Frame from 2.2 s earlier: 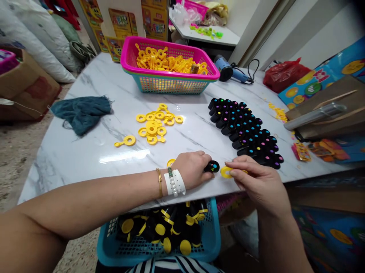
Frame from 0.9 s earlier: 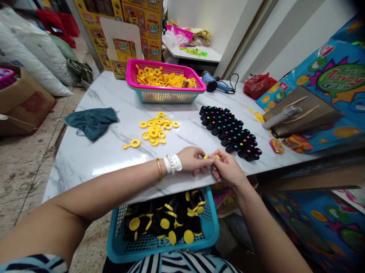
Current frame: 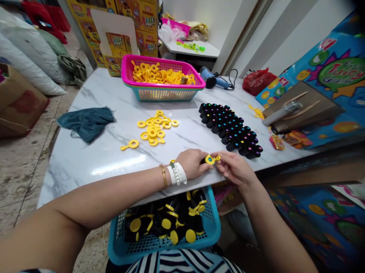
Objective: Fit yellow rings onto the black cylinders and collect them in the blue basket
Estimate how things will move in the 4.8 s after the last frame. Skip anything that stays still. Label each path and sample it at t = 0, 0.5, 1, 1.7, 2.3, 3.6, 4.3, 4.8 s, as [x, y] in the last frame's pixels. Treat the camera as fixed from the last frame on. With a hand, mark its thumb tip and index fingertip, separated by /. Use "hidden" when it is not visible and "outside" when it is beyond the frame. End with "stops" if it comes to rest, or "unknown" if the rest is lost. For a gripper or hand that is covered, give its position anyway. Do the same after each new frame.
black cylinder with blue dot: [208, 161] [208, 160] [201, 206] hidden hidden hidden hidden hidden
yellow ring with tab: [210, 160] [209, 158] [199, 204] hidden hidden hidden hidden hidden
yellow ring with tab: [173, 162] [173, 162] [173, 166] [235, 164] [229, 162] [217, 156] [218, 160] [220, 158]
left hand: [211, 167]/[208, 162] [212, 164]/[205, 158] [174, 173]/[174, 163] [236, 152]/[225, 146] [220, 160]/[212, 154] [220, 163]/[216, 156] [223, 168]/[217, 161] [222, 167]/[216, 160]
right hand: [217, 155]/[213, 157] [208, 157]/[207, 155] [196, 216]/[198, 200] [243, 161]/[240, 162] [236, 157]/[232, 158] [229, 149]/[223, 155] [219, 156]/[221, 154] [218, 155]/[221, 154]

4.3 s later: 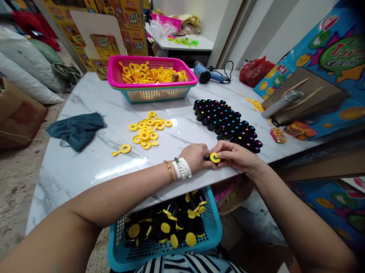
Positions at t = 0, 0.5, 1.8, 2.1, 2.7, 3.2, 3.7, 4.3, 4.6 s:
yellow ring with tab: [125, 149] [125, 149] hidden [262, 158] [235, 164] [212, 155] [217, 166] [219, 170] [211, 167]
black cylinder with purple dot: hidden hidden hidden hidden [239, 154] [201, 151] [201, 152] [202, 158] [202, 158]
black cylinder with pink dot: hidden hidden hidden hidden [230, 149] [183, 141] stops
left hand: [220, 165]/[214, 159] [219, 165]/[213, 158] [211, 175]/[206, 178] [238, 158]/[231, 152] [236, 158]/[226, 152] [187, 149]/[184, 138] [205, 162]/[201, 145] [205, 165]/[200, 155] [204, 165]/[200, 158]
right hand: [215, 154]/[217, 151] [214, 153]/[217, 151] [216, 179]/[209, 176] [258, 157]/[256, 158] [239, 161]/[232, 154] [213, 153]/[213, 151] [215, 163]/[218, 162] [217, 166]/[219, 167] [213, 170]/[213, 168]

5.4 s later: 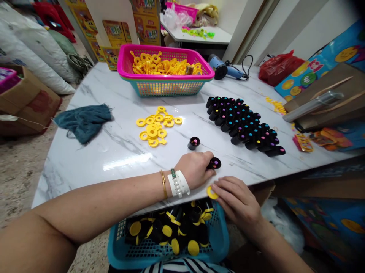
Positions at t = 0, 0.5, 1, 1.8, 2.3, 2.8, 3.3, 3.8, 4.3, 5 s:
yellow ring with tab: [213, 193] [219, 165] [219, 165] [220, 167] [220, 166] [220, 166] [218, 165] [220, 167] [220, 168] [204, 210]
black cylinder with purple dot: [214, 163] [214, 166] [215, 166] [217, 167] [216, 166] [218, 169] [214, 167] [214, 169] [215, 169] [199, 205]
left hand: [213, 171]/[211, 162] [216, 173]/[213, 166] [217, 174]/[210, 168] [216, 176]/[224, 176] [216, 176]/[223, 177] [223, 165]/[224, 172] [225, 170]/[220, 164] [221, 177]/[218, 173] [220, 175]/[220, 172] [209, 153]/[197, 135]
right hand: [220, 197]/[212, 190] [220, 162]/[217, 160] [219, 161]/[221, 158] [225, 161]/[229, 166] [223, 158]/[227, 165] [224, 161]/[223, 165] [222, 170]/[222, 164] [231, 175]/[222, 161] [225, 158]/[214, 154] [207, 201]/[206, 197]

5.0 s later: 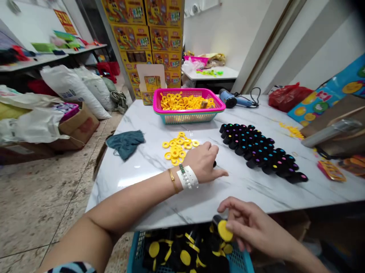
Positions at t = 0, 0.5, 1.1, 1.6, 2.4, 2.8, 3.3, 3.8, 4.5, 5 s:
black cylinder with pink dot: [214, 163] [204, 172] [203, 168] [202, 167] [199, 167] [198, 166] [200, 167] [204, 176] hidden hidden
yellow ring with tab: [195, 143] [198, 148] [212, 160] [213, 159] [201, 165] [200, 164] [203, 166] [203, 173] hidden hidden
yellow ring with tab: hidden hidden hidden hidden hidden hidden hidden hidden [192, 159] [210, 177]
left hand: [227, 175]/[215, 157] [209, 180]/[203, 172] [205, 174]/[204, 167] [204, 173]/[202, 167] [206, 170]/[204, 171] [206, 167]/[203, 163] [205, 172]/[205, 169] [197, 179]/[194, 175] [196, 165]/[194, 154] [216, 183]/[215, 171]
right hand: [228, 221]/[226, 218] [198, 149]/[197, 145] [213, 162]/[215, 159] [211, 158]/[214, 155] [198, 162]/[204, 163] [199, 162]/[204, 162] [200, 165]/[205, 163] [202, 183]/[204, 177] [300, 189]/[300, 185] [309, 152]/[294, 156]

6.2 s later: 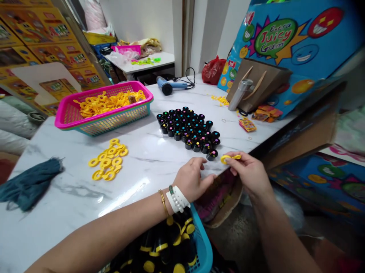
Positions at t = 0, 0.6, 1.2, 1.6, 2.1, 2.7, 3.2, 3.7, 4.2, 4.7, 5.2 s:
yellow ring with tab: [226, 159] [204, 164] [204, 163] [203, 165] [208, 169] hidden hidden hidden hidden hidden hidden
black cylinder with pink dot: hidden [200, 166] [202, 166] [201, 167] [205, 174] hidden hidden hidden hidden hidden hidden
yellow ring with tab: hidden hidden hidden hidden hidden [128, 164] [184, 163] [178, 164] [190, 181] [168, 169] [171, 169]
black cylinder with purple dot: hidden hidden hidden hidden hidden [200, 145] [202, 149] [171, 151] [167, 169] [164, 171] [164, 171]
left hand: [213, 176]/[208, 164] [206, 170]/[204, 165] [205, 163]/[205, 167] [206, 173]/[207, 162] [203, 179]/[204, 174] [134, 164]/[134, 159] [192, 165]/[190, 155] [175, 156]/[176, 149] [173, 175]/[173, 166] [176, 176]/[175, 172] [171, 165]/[173, 171]
right hand: [224, 157]/[226, 158] [206, 160]/[205, 157] [202, 158]/[208, 160] [207, 159]/[209, 164] [202, 165]/[206, 164] [187, 196]/[185, 200] [203, 154]/[206, 148] [184, 165]/[183, 154] [191, 184]/[189, 183] [165, 165]/[176, 163] [169, 163]/[176, 164]

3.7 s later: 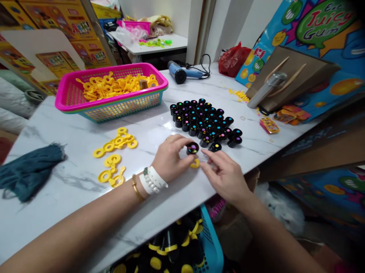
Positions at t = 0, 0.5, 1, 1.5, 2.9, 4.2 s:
yellow ring with tab: [195, 163] [209, 183] [186, 168] [189, 168] stops
black cylinder with purple dot: [192, 149] [185, 168] [181, 169] [183, 170] [183, 174] [181, 173]
left hand: [194, 154]/[195, 146] [188, 174]/[189, 163] [193, 175]/[190, 170] [189, 163]/[189, 170] [190, 180]/[191, 177] [196, 179]/[191, 172]
right hand: [203, 164]/[201, 151] [210, 186]/[207, 185] [184, 163]/[194, 162] [188, 161]/[194, 163] [189, 164]/[194, 165] [185, 170]/[189, 167]

